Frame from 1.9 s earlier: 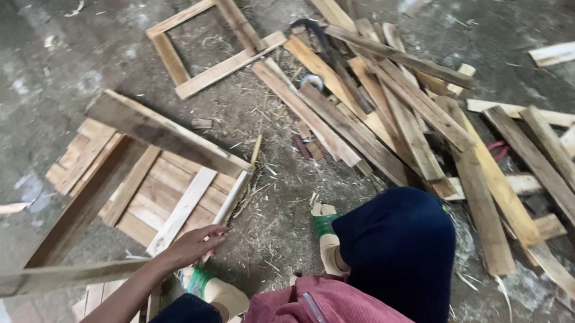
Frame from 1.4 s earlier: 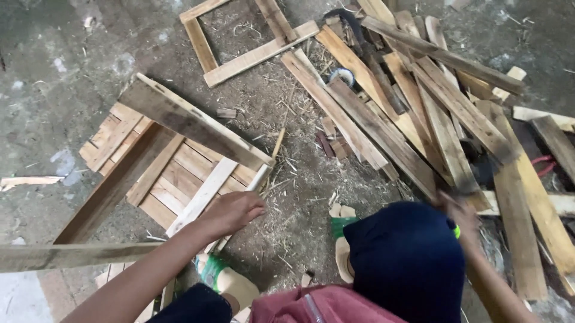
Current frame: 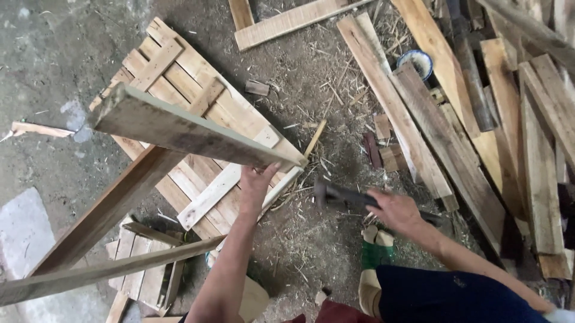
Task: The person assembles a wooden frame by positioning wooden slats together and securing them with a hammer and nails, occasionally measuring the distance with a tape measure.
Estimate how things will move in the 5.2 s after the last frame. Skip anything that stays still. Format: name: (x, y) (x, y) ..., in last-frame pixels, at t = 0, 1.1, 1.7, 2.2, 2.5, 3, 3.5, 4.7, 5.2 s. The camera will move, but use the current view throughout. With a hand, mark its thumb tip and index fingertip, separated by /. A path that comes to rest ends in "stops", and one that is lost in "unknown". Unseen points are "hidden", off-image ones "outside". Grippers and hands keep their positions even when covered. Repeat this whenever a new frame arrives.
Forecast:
claw hammer with black handle: (359, 198) (330, 168) (333, 165) (336, 172) (362, 174) stops
wooden frame leg with brown crosspiece: (193, 135) (189, 181) (167, 180) (168, 168) (181, 158) (190, 162) (211, 159) (249, 241) (244, 303)
wooden frame leg with pale end slat: (112, 267) (158, 269) (138, 282) (108, 288) (104, 292) (114, 281) (104, 290) outside outside
left hand: (283, 163)/(270, 154) (280, 166)/(275, 162) (265, 165)/(263, 162) (266, 162)/(266, 158) (279, 193)/(268, 174) (297, 189)/(284, 187) (297, 188)/(285, 185) (159, 317)/(196, 272) (209, 322)/(216, 300)
right hand: (370, 209)/(366, 194) (337, 188)/(339, 173) (336, 187)/(340, 173) (339, 191)/(345, 178) (363, 187)/(366, 180) (305, 181)/(293, 158) (304, 178)/(297, 162) (254, 229)/(283, 223) (386, 250)/(366, 210)

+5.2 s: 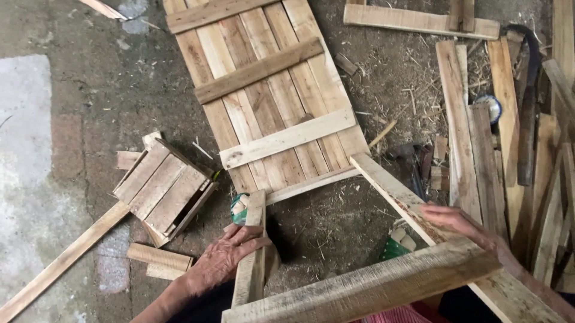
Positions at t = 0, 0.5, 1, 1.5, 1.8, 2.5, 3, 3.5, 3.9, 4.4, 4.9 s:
wooden frame leg with brown crosspiece: (440, 233) (365, 62) (334, 56) (487, 198) (490, 245) (263, 69) (418, 68) (405, 71) (356, 58) (335, 56) (337, 58)
wooden frame leg with pale end slat: (252, 247) (184, 139) (209, 105) (261, 255) (284, 271) (148, 163) (236, 121) (203, 133) (209, 103) (223, 99) (236, 106)
left hand: (256, 262)/(270, 243) (227, 167)/(227, 160) (223, 126)/(222, 129) (255, 251)/(272, 210) (261, 234)/(283, 224) (180, 170)/(190, 169) (257, 168)/(256, 157) (240, 165)/(243, 161) (223, 136)/(222, 144) (231, 122)/(221, 149) (243, 129)/(229, 149)
right hand: (451, 250)/(423, 213) (353, 80)/(378, 93) (324, 43)/(340, 58) (421, 184)/(418, 179) (445, 237)/(434, 201) (272, 98)/(278, 85) (374, 101)/(382, 99) (376, 123)/(387, 109) (362, 134)/(364, 120) (345, 150)/(355, 147) (344, 148)/(354, 150)

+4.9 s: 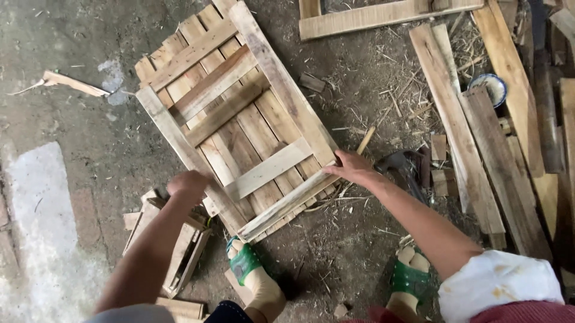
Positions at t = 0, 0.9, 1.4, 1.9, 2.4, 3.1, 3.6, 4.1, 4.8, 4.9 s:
wooden frame leg with brown crosspiece: (283, 85) (286, 83) (286, 83) (270, 65) (232, 168) (233, 129) (264, 127) (269, 136) (261, 128) (257, 131)
wooden frame leg with pale end slat: (191, 163) (193, 159) (191, 158) (177, 152) (144, 260) (145, 227) (182, 200) (173, 205) (175, 207) (170, 208)
left hand: (217, 174)/(208, 195) (332, 149)/(316, 154) (319, 141)/(303, 134) (310, 102)/(311, 106) (315, 172)/(323, 166) (274, 138)/(293, 139) (336, 187)/(321, 173) (332, 188)/(317, 186) (297, 200)/(290, 201) (292, 204)/(287, 199)
right hand: (323, 170)/(337, 167) (346, 149)/(342, 143) (337, 153)/(337, 147) (333, 153)/(334, 156) (330, 152)/(336, 157) (339, 155)/(339, 151) (332, 154)/(340, 158) (328, 154)/(336, 157) (342, 154)/(342, 150) (331, 160)/(332, 150)

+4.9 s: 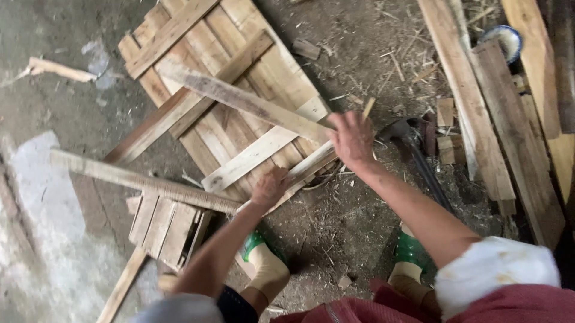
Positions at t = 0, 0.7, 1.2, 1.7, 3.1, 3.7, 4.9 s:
claw hammer with black handle: (423, 166) (423, 166) (423, 166) (423, 158) (277, 177) (286, 170) (272, 177)
wooden frame leg with brown crosspiece: (247, 103) (210, 110) (220, 117) (207, 127) stops
wooden frame leg with pale end slat: (166, 188) (175, 179) (191, 183) (198, 180) (191, 197) (195, 217) (228, 227)
left hand: (292, 180)/(286, 175) (203, 188)/(204, 196) (273, 209)/(261, 191) (276, 203)/(267, 190) (273, 205)/(268, 195) (266, 205)/(270, 199) (267, 207)/(268, 204)
right hand: (330, 132)/(332, 121) (310, 167)/(320, 147) (364, 146)/(370, 141) (422, 179)/(440, 172) (305, 179)/(308, 169) (323, 175)/(329, 164) (321, 173)/(330, 165)

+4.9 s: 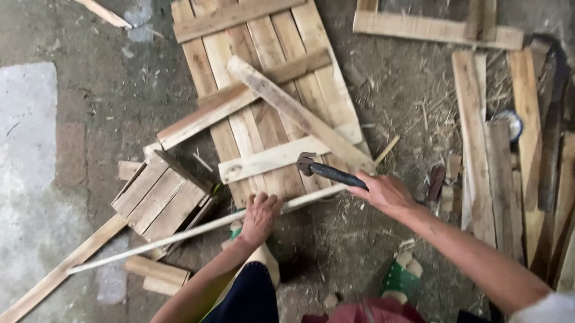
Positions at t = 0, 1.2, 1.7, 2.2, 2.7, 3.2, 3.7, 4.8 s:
claw hammer with black handle: (341, 178) (322, 186) (323, 192) (330, 186) (439, 190) (449, 195) stops
slatted wooden panel: (270, 99) (270, 99) (270, 99) (270, 99) (270, 99) (270, 99) (276, 102) (260, 83)
wooden frame leg with brown crosspiece: (298, 114) (298, 114) (298, 114) (298, 114) (298, 114) (291, 110) (331, 75) (437, 94)
wooden frame leg with pale end slat: (220, 222) (215, 226) (219, 227) (229, 238) (279, 211) (285, 238) (268, 233) (268, 233)
left hand: (277, 210)/(279, 207) (270, 224)/(268, 203) (267, 219)/(273, 210) (279, 231)/(288, 220) (274, 222)/(276, 213) (290, 239)/(295, 233) (235, 168)/(217, 157) (197, 122)/(199, 124)
right hand: (351, 189)/(359, 184) (334, 198)/(345, 197) (327, 201)/(336, 196) (339, 193)/(351, 191) (432, 194)/(441, 212) (339, 161)/(346, 135) (362, 155)/(377, 138) (347, 126)/(351, 118)

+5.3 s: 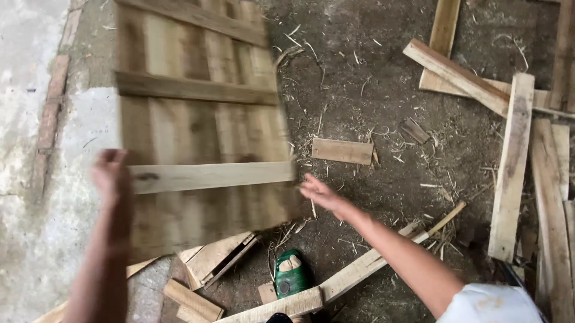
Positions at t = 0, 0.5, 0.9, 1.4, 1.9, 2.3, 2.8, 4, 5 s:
slatted wooden panel: (205, 121) (112, 114) (197, 99) (286, 96) (276, 105) stops
wooden frame leg with pale end slat: (323, 294) (323, 294) (323, 294) (373, 277) (357, 278) (349, 299) (464, 281) (539, 276) (560, 264)
small wooden stool: (216, 256) (216, 256) (216, 256) (216, 256) (216, 256) (209, 240) (189, 244) hidden (483, 283)
left hand: (124, 151)/(122, 153) (15, 85)/(6, 59) (172, 64)/(168, 58) (341, 131)/(352, 111) (281, 180)/(271, 169) (216, 247)/(196, 207) (178, 247)/(173, 257) unknown
right hand: (300, 189)/(307, 176) (353, 257)/(342, 246) (339, 262)/(332, 257) (363, 281)/(356, 269) (354, 274)/(346, 255) (384, 280)/(371, 261) (533, 295)/(522, 263) outside outside

